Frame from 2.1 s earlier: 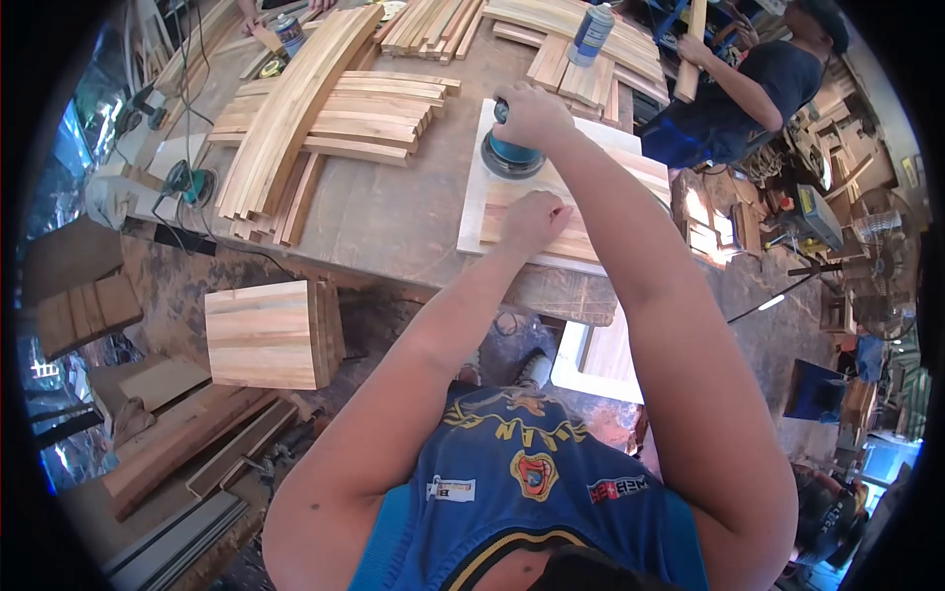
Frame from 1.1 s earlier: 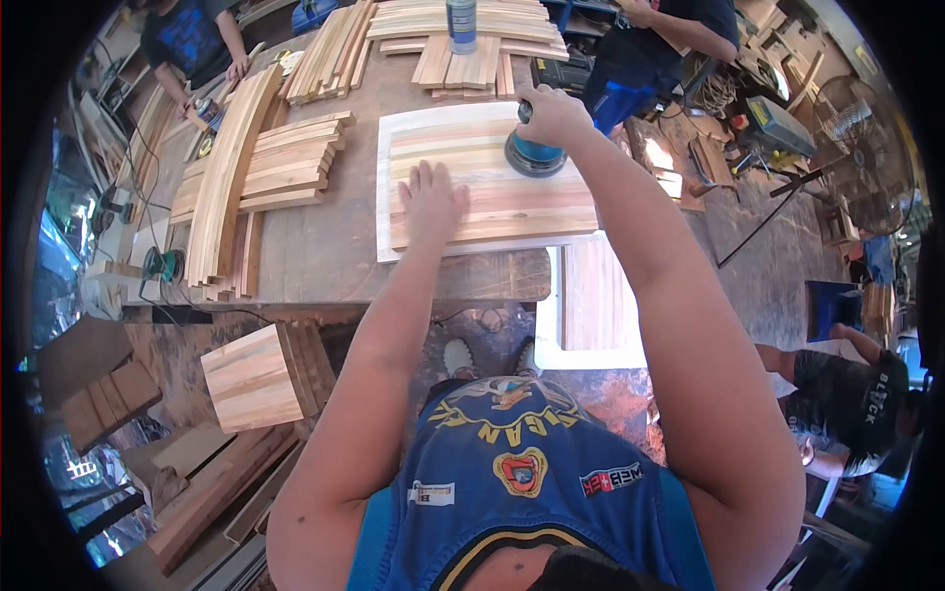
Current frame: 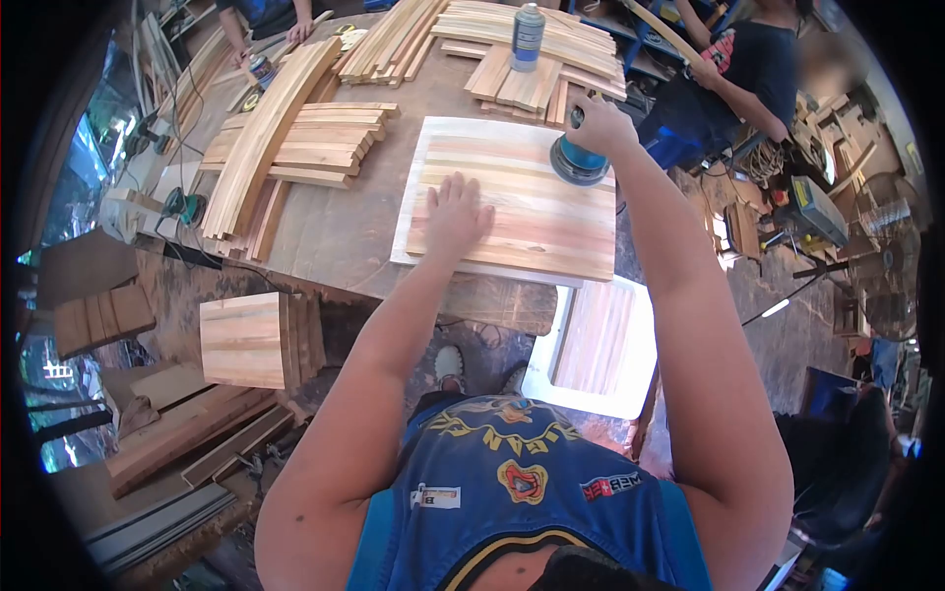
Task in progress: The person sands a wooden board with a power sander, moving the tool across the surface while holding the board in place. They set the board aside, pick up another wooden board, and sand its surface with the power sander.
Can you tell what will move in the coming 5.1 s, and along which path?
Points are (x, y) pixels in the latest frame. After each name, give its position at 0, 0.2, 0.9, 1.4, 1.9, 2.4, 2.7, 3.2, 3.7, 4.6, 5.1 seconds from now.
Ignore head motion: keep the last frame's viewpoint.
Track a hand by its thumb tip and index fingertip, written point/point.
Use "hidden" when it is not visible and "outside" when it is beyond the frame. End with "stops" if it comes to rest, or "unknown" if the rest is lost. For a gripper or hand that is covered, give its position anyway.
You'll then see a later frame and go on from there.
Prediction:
teal orbital power sander: (580, 154) (544, 147) (443, 136) (445, 151) (533, 158) (607, 192) (592, 214) (498, 190) (457, 203) (690, 307) (698, 373)
left hand: (488, 208)/(470, 180) (485, 209)/(477, 192) (474, 209)/(475, 204) (478, 210)/(478, 209) (475, 206)/(473, 203) (491, 202)/(467, 171) (493, 179)/(468, 148) (471, 166)/(477, 147) (481, 215)/(465, 177) (578, 291)/(598, 238) (596, 270)/(612, 249)
right hand: (571, 129)/(576, 106) (534, 127)/(538, 104) (430, 115)/(433, 91) (428, 135)/(431, 107) (520, 139)/(525, 106) (600, 174)/(604, 141) (585, 200)/(589, 170) (490, 184)/(497, 153) (445, 203)/(439, 165) (696, 308)/(717, 271) (703, 378)/(731, 350)

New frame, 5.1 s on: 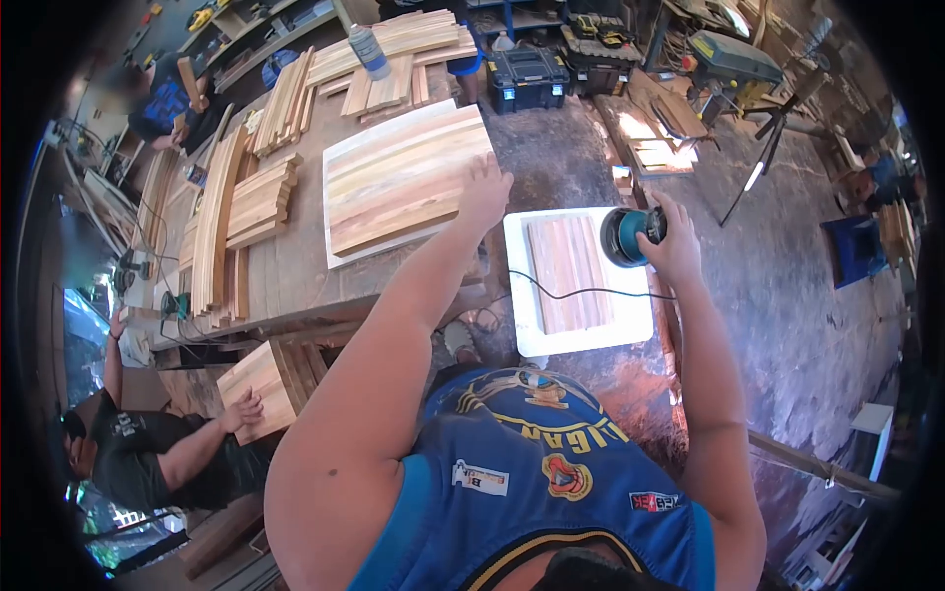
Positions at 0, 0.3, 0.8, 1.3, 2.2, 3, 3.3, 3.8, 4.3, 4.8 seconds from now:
teal orbital power sander: (632, 235) (623, 241) (591, 227) (572, 222) (562, 221) (605, 229) (581, 217) (482, 140) (434, 117) (419, 118)
striped laminated wooden board: (409, 179) (404, 184) (382, 196) (387, 200) (393, 197) (396, 143) (399, 188) (418, 198) (415, 204) (410, 205)
left hand: (499, 198)/(506, 173) (491, 217)/(501, 193) (454, 250)/(469, 216) (458, 256)/(464, 234) (468, 227)/(483, 210) (367, 97)/(346, 102) (377, 124)/(360, 132) (391, 146)/(384, 137) (363, 219)/(355, 192) (348, 204)/(324, 189)
right hand: (642, 238)/(653, 193) (636, 239)/(648, 199) (606, 224)/(613, 187) (589, 220)/(594, 187) (578, 220)/(586, 188) (624, 232)/(640, 200) (601, 216)/(616, 184) (493, 130)/(499, 97) (423, 101)/(423, 77) (407, 106)/(404, 84)

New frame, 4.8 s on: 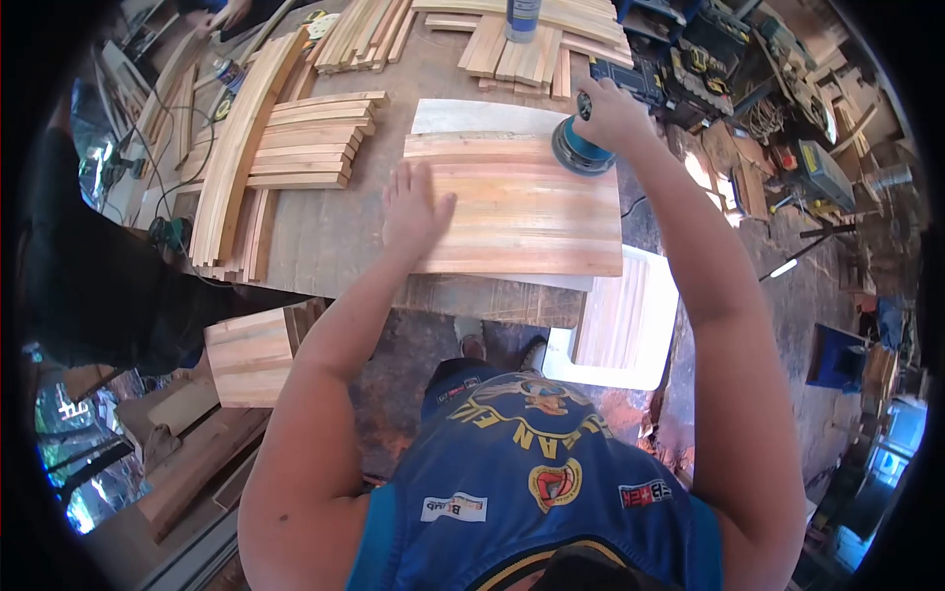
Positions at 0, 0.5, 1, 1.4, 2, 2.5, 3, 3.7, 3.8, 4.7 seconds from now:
teal orbital power sander: (585, 139) (493, 131) (425, 134) (410, 137) (413, 138) (429, 139) (453, 137) (489, 137) (491, 137) (413, 137)
left hand: (450, 196)/(420, 162) (438, 190)/(401, 162) (425, 186)/(385, 161) (423, 187)/(383, 166) (427, 184)/(388, 161) (427, 186)/(400, 166) (428, 188)/(401, 165) (429, 188)/(400, 165) stops
right hand: (579, 117)/(582, 86) (478, 110)/(472, 78) (412, 115)/(411, 86) (396, 118)/(398, 87) (396, 116)/(397, 83) (413, 114)/(410, 85) (439, 115)/(435, 82) (476, 114)/(475, 82) (476, 112)/(476, 80) (397, 115)/(392, 87)

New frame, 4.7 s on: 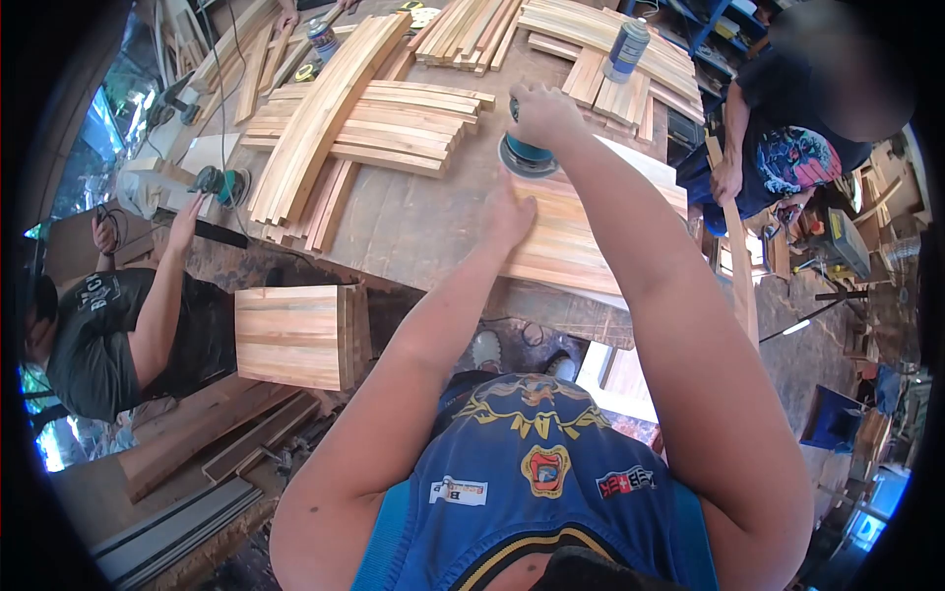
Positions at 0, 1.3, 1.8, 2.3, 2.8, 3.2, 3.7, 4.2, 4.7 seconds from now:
teal orbital power sander: (529, 146) (601, 163) (628, 171) (633, 172) (565, 155) (532, 149) (568, 157) (620, 170) (628, 170)
right hand: (519, 122)/(517, 94) (598, 140)/(598, 111) (628, 149)/(630, 122) (632, 148)/(636, 123) (558, 129)/(557, 103) (520, 125)/(522, 95) (562, 131)/(558, 105) (617, 147)/(616, 118) (629, 153)/(631, 124)

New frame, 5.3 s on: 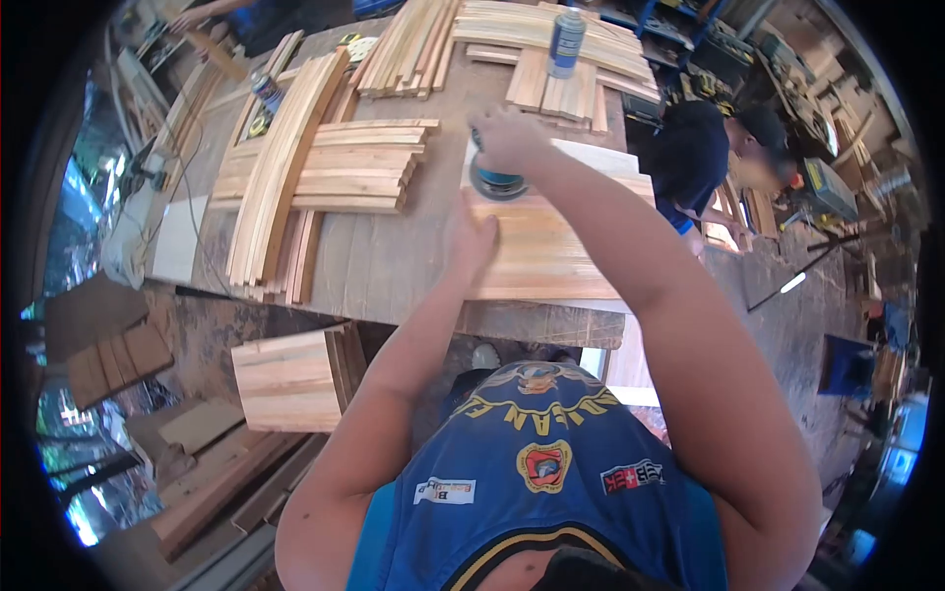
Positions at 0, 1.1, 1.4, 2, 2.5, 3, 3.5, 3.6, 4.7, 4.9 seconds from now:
teal orbital power sander: (498, 173) hidden hidden (633, 192) (651, 187) (637, 189) (548, 183) (530, 180) (514, 195) (538, 196)
left hand: (497, 220)/(459, 188) (572, 210)/(570, 171) (595, 210)/(598, 176) (648, 192)/(622, 153) (664, 191)/(635, 155) (653, 195)/(626, 157) (571, 187)/(541, 156) (554, 188)/(525, 158) (539, 203)/(504, 161) (560, 202)/(521, 162)
right hand: (482, 155)/(475, 128) (537, 153)/(535, 136) (580, 157)/(571, 140) (626, 171)/(619, 139) (647, 169)/(635, 140) (627, 174)/(616, 141) (535, 164)/(523, 134) (515, 166)/(503, 134) (500, 185)/(487, 155) (529, 185)/(511, 152)

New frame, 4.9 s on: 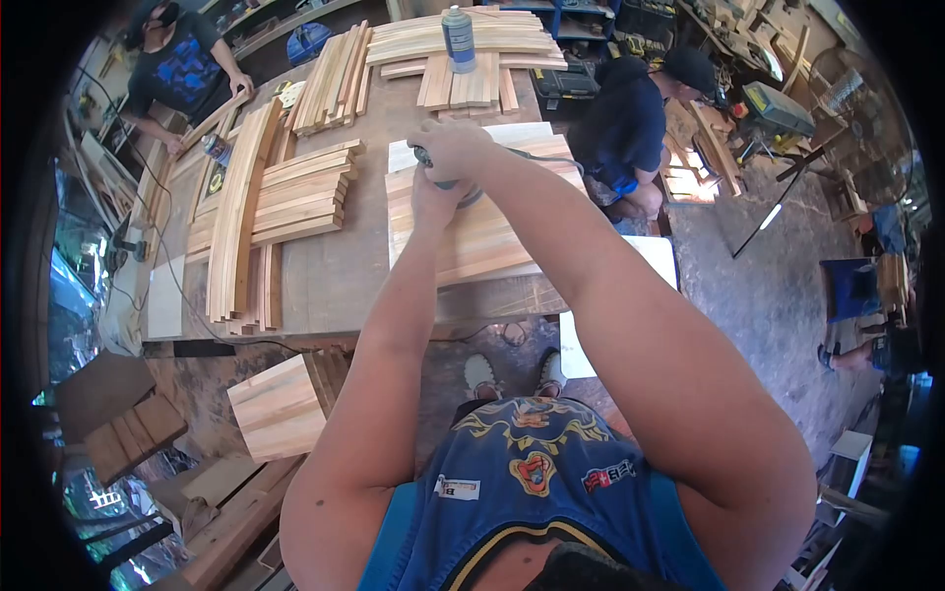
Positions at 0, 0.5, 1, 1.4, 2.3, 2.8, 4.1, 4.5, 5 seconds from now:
teal orbital power sander: (449, 179) (504, 169) (542, 157) (561, 154) (499, 167) (418, 185) (492, 171) (548, 152) (553, 136)
left hand: (473, 179)/(431, 155) (526, 170)/(487, 155) (564, 160)/(530, 139) (581, 153)/(545, 129) (520, 165)/(482, 144) (443, 185)/(413, 169) (448, 218)/(421, 189) (447, 226)/(426, 196) (447, 228)/(433, 201)
right hand: (432, 169)/(412, 146) (474, 159)/(465, 127) (523, 145)/(512, 116) (544, 137)/(531, 106) (476, 152)/(463, 128) (393, 176)/(382, 153) (477, 155)/(466, 125) (533, 137)/(527, 107) (538, 120)/(531, 93)

